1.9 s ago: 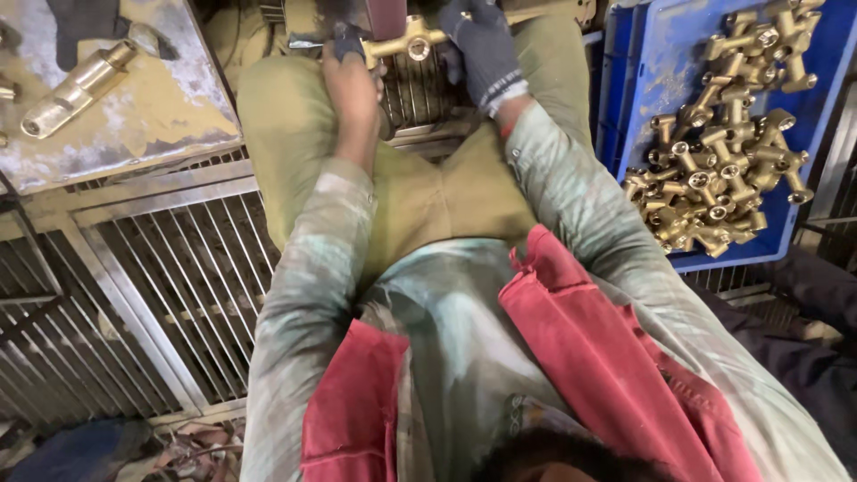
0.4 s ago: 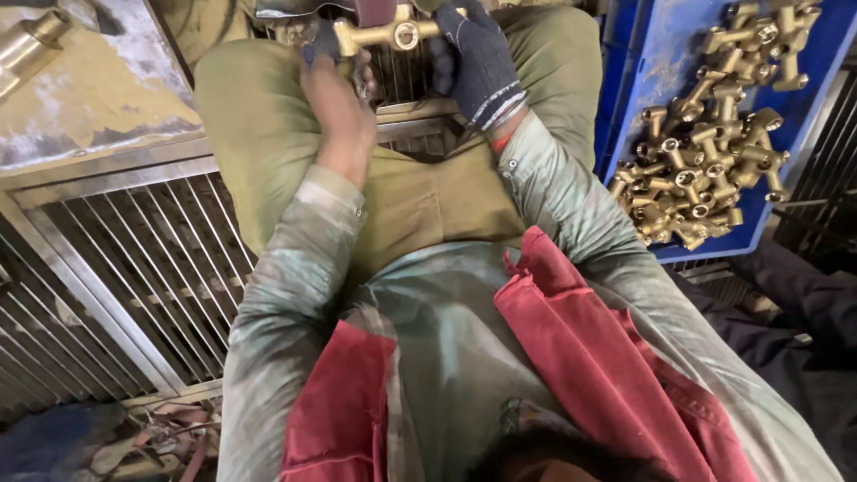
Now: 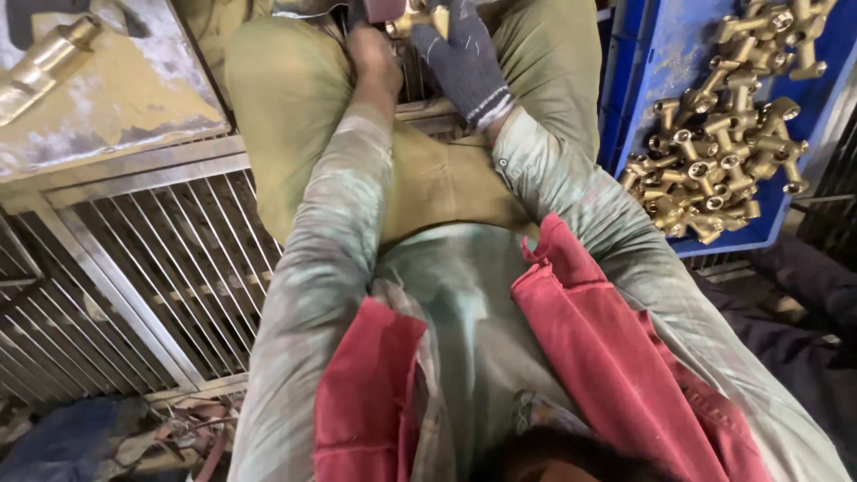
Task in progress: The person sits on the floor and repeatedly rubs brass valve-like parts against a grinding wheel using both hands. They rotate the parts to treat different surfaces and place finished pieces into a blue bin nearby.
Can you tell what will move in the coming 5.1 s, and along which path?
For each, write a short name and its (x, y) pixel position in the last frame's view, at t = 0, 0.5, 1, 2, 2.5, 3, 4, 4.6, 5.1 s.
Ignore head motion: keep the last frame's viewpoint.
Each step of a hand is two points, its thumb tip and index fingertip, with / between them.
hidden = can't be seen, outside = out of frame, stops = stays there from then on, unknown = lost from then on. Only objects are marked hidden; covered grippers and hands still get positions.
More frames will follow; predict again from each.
brass faucet body with central hub and two arms: (412, 19) (453, 63) (368, 26) (407, 29) (395, 29) (369, 17) (398, 20) (464, 44) (458, 98)
left hand: (369, 15)/(383, 15) (369, 53)/(390, 46) (302, 22)/(311, 9) (346, 51)/(330, 18) (356, 11)/(378, 18) (299, 24)/(298, 1) (332, 31)/(347, 23) (350, 69)/(367, 53) (391, 119)/(399, 87)
right hand: (427, 36)/(429, 29) (452, 60)/(462, 44) (430, 4)/(422, 18) outside/(451, 29) (418, 31)/(419, 24) (442, 5)/(430, 8) (441, 2)/(443, 25) (512, 65)/(493, 46) (455, 128)/(465, 63)

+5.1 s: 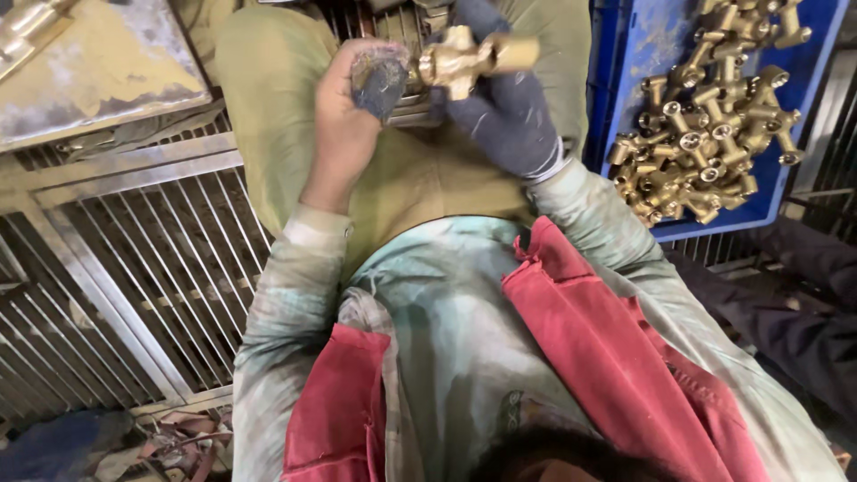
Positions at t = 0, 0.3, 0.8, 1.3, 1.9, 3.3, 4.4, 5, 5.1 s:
brass faucet body with central hub and two arms: (455, 63) (417, 57) (393, 22) (382, 20) (391, 26) (391, 15) (439, 40) (397, 19) (399, 20)
left hand: (389, 88)/(398, 54) (383, 67)/(392, 28) (363, 48)/(364, 21) (359, 30)/(360, 12) (363, 47)/(364, 20) (359, 38)/(358, 12) (351, 53)/(342, 17) (333, 42)/outside (333, 41)/(326, 3)
right hand: (452, 91)/(461, 25) (424, 80)/(427, 11) (399, 46)/(393, 13) (398, 32)/(398, 12) (402, 37)/(393, 10) (409, 22)/(407, 10) (470, 41)/outside (424, 22)/(423, 27) (423, 17)/(427, 30)

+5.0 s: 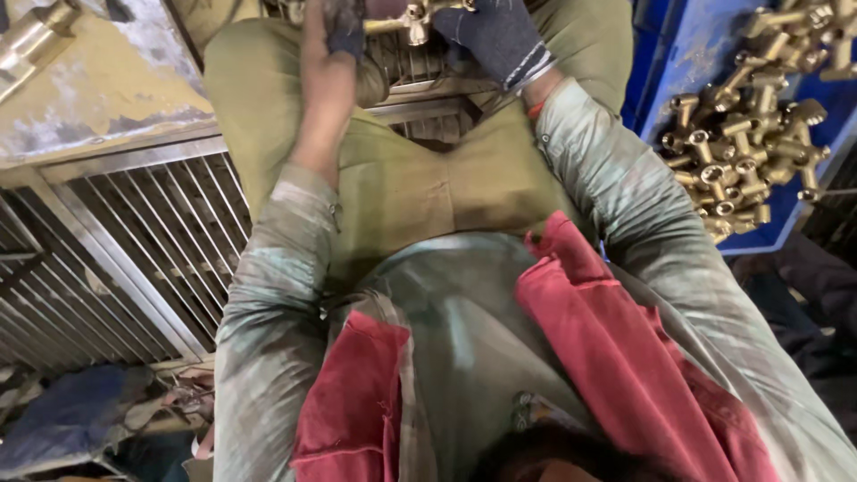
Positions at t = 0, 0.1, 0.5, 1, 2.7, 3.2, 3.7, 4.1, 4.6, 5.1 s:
brass faucet body with central hub and two arms: (416, 20) (419, 19) (425, 10) (428, 10) (411, 23) (418, 22) (427, 23) (421, 20) (425, 89) (432, 85)
left hand: (348, 40)/outside (348, 37)/outside (346, 27)/outside (361, 24)/outside (349, 39)/(341, 1) (342, 39)/(340, 5) (366, 37)/(352, 3) (350, 21)/(354, 8) (341, 64)/(354, 43) (351, 66)/(375, 64)
right hand: (445, 26)/(443, 30) (444, 20)/(447, 33) (462, 2)/(468, 23) (462, 27)/(458, 13) (451, 36)/(446, 27) (457, 27)/(463, 42) (455, 56)/(455, 26) (452, 16)/(447, 25) (473, 90)/(469, 91) (504, 81)/(501, 51)

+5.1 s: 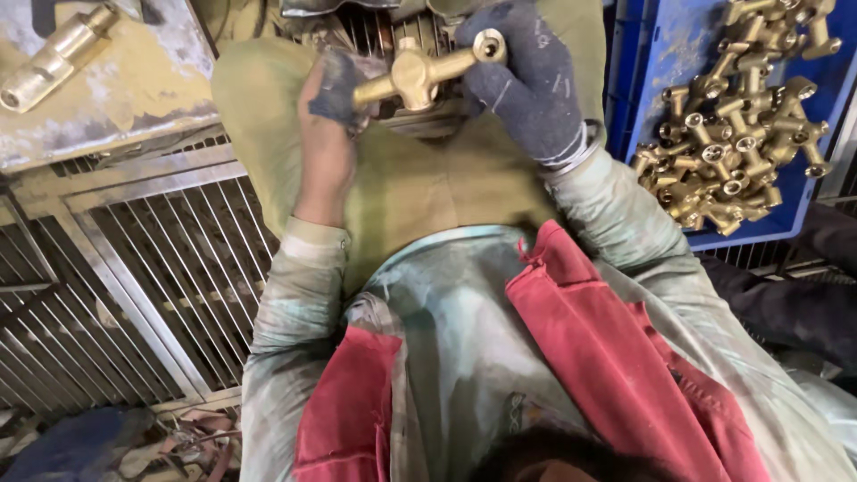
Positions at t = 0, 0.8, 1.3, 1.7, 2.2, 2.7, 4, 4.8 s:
brass faucet body with central hub and two arms: (412, 75) (436, 48) (430, 40) (422, 34) (406, 3) (400, 16) (397, 41) (402, 14)
left hand: (337, 66)/(360, 64) (381, 77)/(378, 31) (386, 33)/(392, 26) (369, 43)/(365, 29) (353, 23)/outside (354, 41)/outside (388, 89)/(356, 48) (350, 39)/(346, 14)
right hand: (475, 61)/(471, 35) (499, 47)/outside (470, 61)/(485, 20) (479, 18)/(479, 14) outside (462, 18)/(467, 16) (428, 15)/outside unknown

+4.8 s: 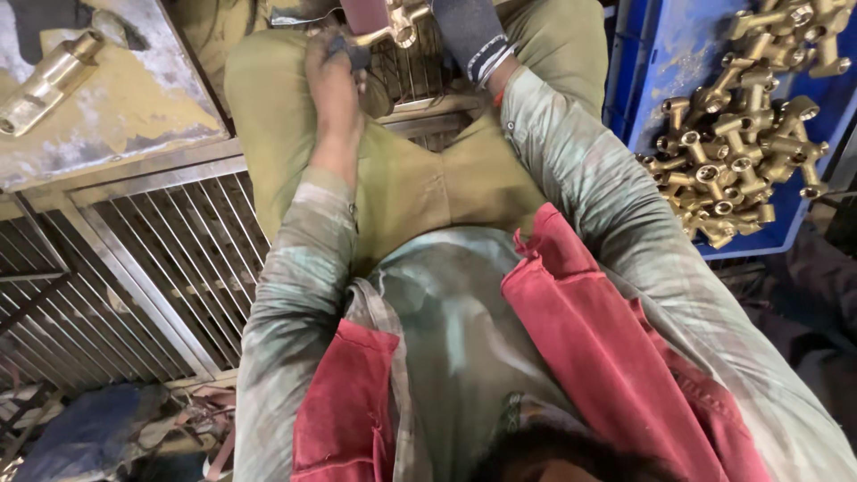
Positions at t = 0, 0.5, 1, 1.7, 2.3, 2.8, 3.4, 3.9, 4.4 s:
brass faucet body with central hub and two arms: (400, 25) (416, 53) (400, 37) (420, 132) (399, 57) (391, 64) (417, 93) (428, 90) (417, 50)
left hand: (347, 50)/(343, 25) (321, 76)/(321, 38) (335, 60)/(320, 16) (347, 46)/(347, 30) (359, 82)/(368, 46) (359, 71)/(363, 50) (364, 117)/(370, 88) (345, 92)/(360, 67) (376, 29)/(386, 26)

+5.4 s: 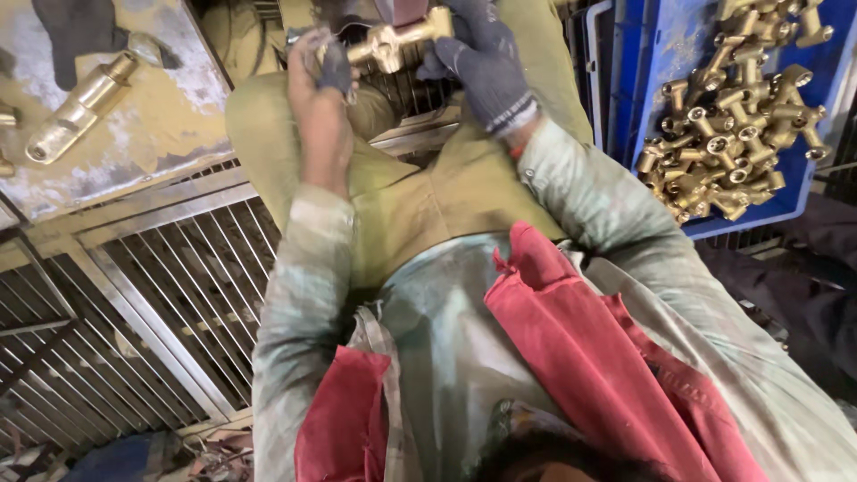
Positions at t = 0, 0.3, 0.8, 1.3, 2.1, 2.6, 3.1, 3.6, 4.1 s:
brass faucet body with central hub and two arms: (384, 47) (384, 53) (375, 51) (373, 63) (361, 78) (366, 55) (375, 90) (377, 64) (375, 64)
left hand: (340, 69)/(321, 29) (338, 69)/(322, 33) (321, 64)/(328, 55) (360, 130)/(302, 78) (328, 109)/(307, 82) (320, 84)/(307, 56) (290, 118)/(290, 87) (319, 91)/(306, 56) (307, 69)/(309, 67)
right hand: (441, 44)/(434, 8) (438, 57)/(427, 19) (437, 20)/(428, 33) (420, 25)/(414, 26) (387, 72)/(376, 53) (405, 53)/(406, 39) (420, 72)/(418, 49) (400, 54)/(408, 51) (416, 46)/(407, 57)

